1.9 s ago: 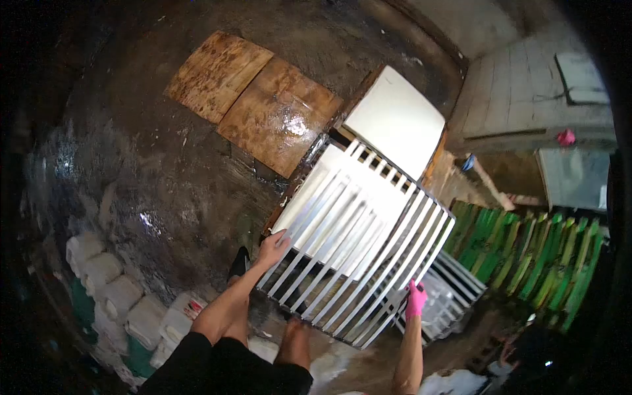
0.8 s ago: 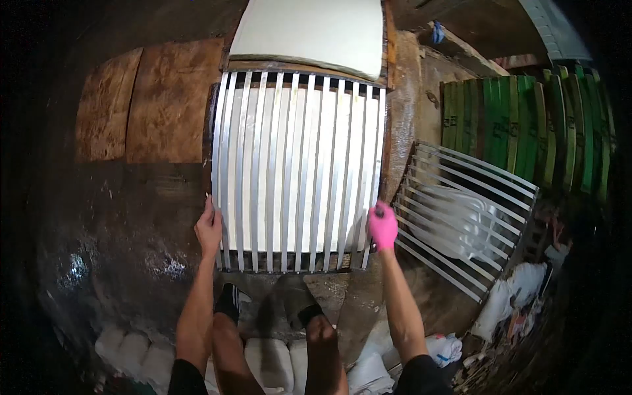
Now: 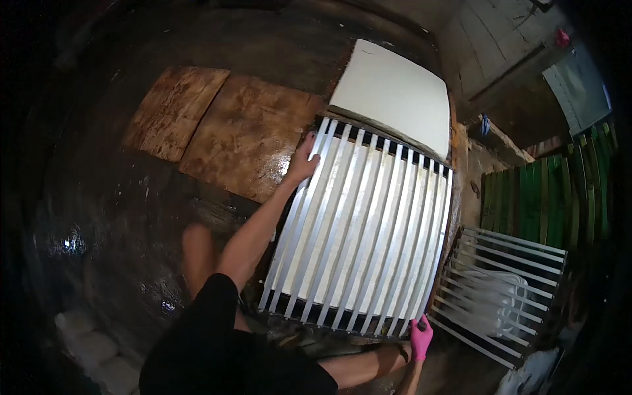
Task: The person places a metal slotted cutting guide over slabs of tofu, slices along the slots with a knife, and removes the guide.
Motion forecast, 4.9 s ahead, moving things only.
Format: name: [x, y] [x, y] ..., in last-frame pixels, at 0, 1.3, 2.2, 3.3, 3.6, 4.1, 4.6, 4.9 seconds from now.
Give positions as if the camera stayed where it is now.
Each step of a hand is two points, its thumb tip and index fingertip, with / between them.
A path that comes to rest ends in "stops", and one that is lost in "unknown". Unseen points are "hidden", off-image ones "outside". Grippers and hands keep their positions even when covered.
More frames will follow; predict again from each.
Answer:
black-handled knife: [422, 326] [421, 325] [337, 155] [357, 165] [341, 173] [372, 178] [334, 343] [388, 164]
left hand: [317, 156]/[310, 133] [268, 293]/[266, 268] [297, 201]/[295, 178] [309, 207]/[298, 177] stops
right hand: [413, 320]/[419, 312] [414, 319]/[418, 314] [333, 154]/[338, 143] [353, 166]/[359, 155] [334, 174]/[342, 166] [367, 181]/[374, 170] [326, 344]/[327, 330] [381, 160]/[386, 154]

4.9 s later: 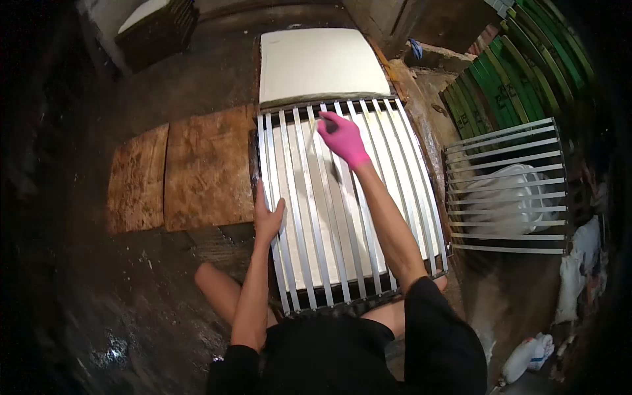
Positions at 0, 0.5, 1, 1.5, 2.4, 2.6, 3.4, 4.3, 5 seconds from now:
black-handled knife: [327, 123] [392, 255] [357, 190] [364, 119] [370, 118] [407, 249] [413, 216] [435, 236] [415, 119]
right hand: [318, 123]/[322, 116] [397, 269]/[397, 250] [353, 193]/[354, 182] [357, 119]/[358, 114] [362, 115]/[362, 113] [406, 251]/[405, 239] [408, 217]/[406, 210] [433, 237]/[432, 227] [411, 119]/[407, 116]

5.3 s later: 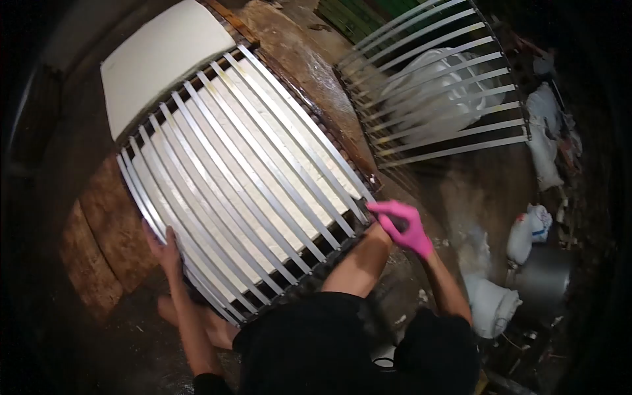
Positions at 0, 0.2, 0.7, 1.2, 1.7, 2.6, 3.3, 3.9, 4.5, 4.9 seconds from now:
metal slotted cutting guide: [240, 182] [234, 181] [145, 171] hidden hidden hidden hidden hidden hidden hidden
black-handled knife: [383, 214] [443, 212] hidden hidden hidden hidden hidden hidden hidden hidden
left hand: [168, 228]/[145, 218] [170, 227]/[145, 217] [86, 257]/[78, 258] unknown
right hand: [382, 218]/[372, 207] [470, 234]/[455, 220] [477, 347]/[470, 349] outside outside unknown

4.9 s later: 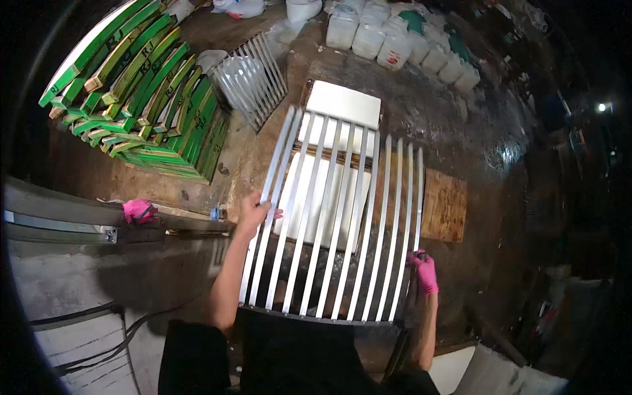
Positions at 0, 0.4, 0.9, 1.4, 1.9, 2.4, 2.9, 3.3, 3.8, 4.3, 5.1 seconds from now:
metal slotted cutting guide: [334, 219] [323, 210] [318, 202] [322, 203] [327, 210] [332, 212] [334, 214] [322, 207] [314, 206] stops
black-handled knife: [421, 257] [380, 234] [365, 229] [364, 226] [364, 240] [363, 268] [363, 269] [356, 255] stops
left hand: [270, 203]/[274, 195] [282, 202]/[283, 197] [283, 195]/[281, 184] [284, 195]/[282, 183] [281, 193]/[279, 181] [282, 191]/[278, 180] [277, 207]/[276, 197] [275, 237]/[272, 225] stops
right hand: [411, 255]/[410, 253] [375, 232]/[375, 233] [360, 225]/[365, 224] [359, 224]/[365, 222] [358, 232]/[363, 229] [358, 253]/[363, 251] [357, 255]/[362, 251] stops

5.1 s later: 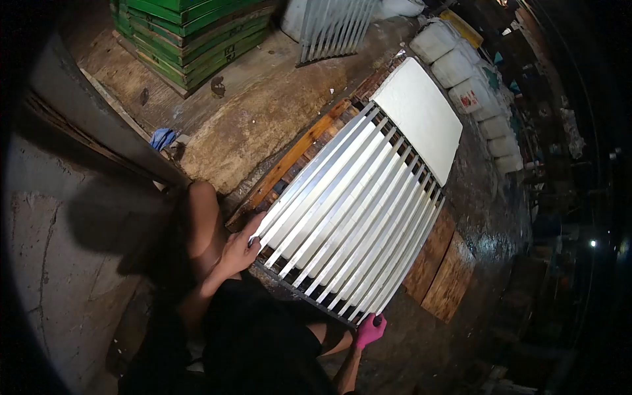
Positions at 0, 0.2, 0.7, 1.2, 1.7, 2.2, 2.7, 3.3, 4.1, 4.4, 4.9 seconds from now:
metal slotted cutting guide: [354, 219] [355, 220] [349, 218] [358, 204] [356, 207] [364, 209] [366, 219] stops
black-handled knife: [377, 321] [377, 321] [388, 322] [400, 191] [374, 138] [378, 213] [355, 185] [400, 146] [384, 196] [382, 264] [348, 283]
left hand: [256, 240]/[263, 212] [257, 240]/[262, 211] [277, 211]/[276, 181] [323, 158]/[335, 142] [325, 155]/[335, 140] [327, 160]/[334, 140] [328, 160]/[334, 142] stops
right hand: [374, 315]/[378, 313] [374, 314]/[378, 313] [389, 319]/[398, 314] [403, 199]/[409, 187] [368, 130]/[371, 128] [376, 218]/[383, 208] [351, 183]/[356, 178] [397, 141]/[397, 144] [378, 195]/[384, 190] [370, 272]/[380, 263] [346, 275]/[355, 266]

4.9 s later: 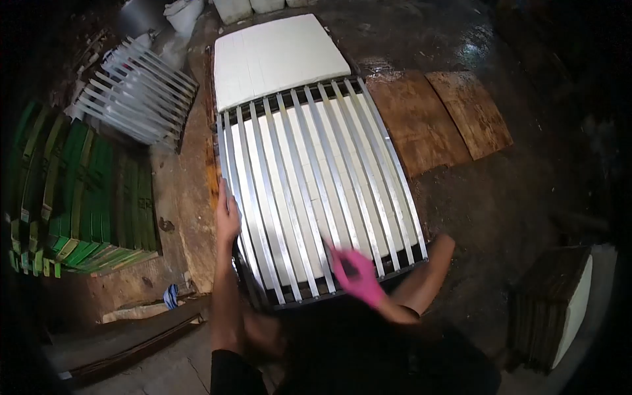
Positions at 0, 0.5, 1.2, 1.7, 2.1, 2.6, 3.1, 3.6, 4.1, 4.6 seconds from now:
metal slotted cutting guide: [316, 186] [315, 187] [316, 186] [314, 185] [318, 187] [315, 184] [320, 189] [315, 187] [319, 191] [331, 199]
black-handled knife: [341, 259] [307, 99] [321, 94] [390, 161] [360, 147] [378, 111] [429, 277] [374, 85] [466, 263] [431, 247]
left hand: [232, 198]/[223, 180] [231, 197]/[223, 179] [229, 195]/[222, 177] [231, 198]/[222, 180] [230, 196]/[223, 179] [230, 197]/[221, 179] [231, 197]/[224, 179] [229, 198]/[222, 180] [233, 195]/[224, 180] [236, 191]/[212, 172]
right hand: [332, 254]/[330, 240] [299, 105]/[304, 104] [316, 97]/[319, 94] [390, 170]/[391, 155] [355, 152]/[354, 144] [373, 113]/[375, 104] [424, 265]/[422, 254] [366, 87]/[367, 85] [463, 266]/[462, 256] [427, 255]/[429, 237]

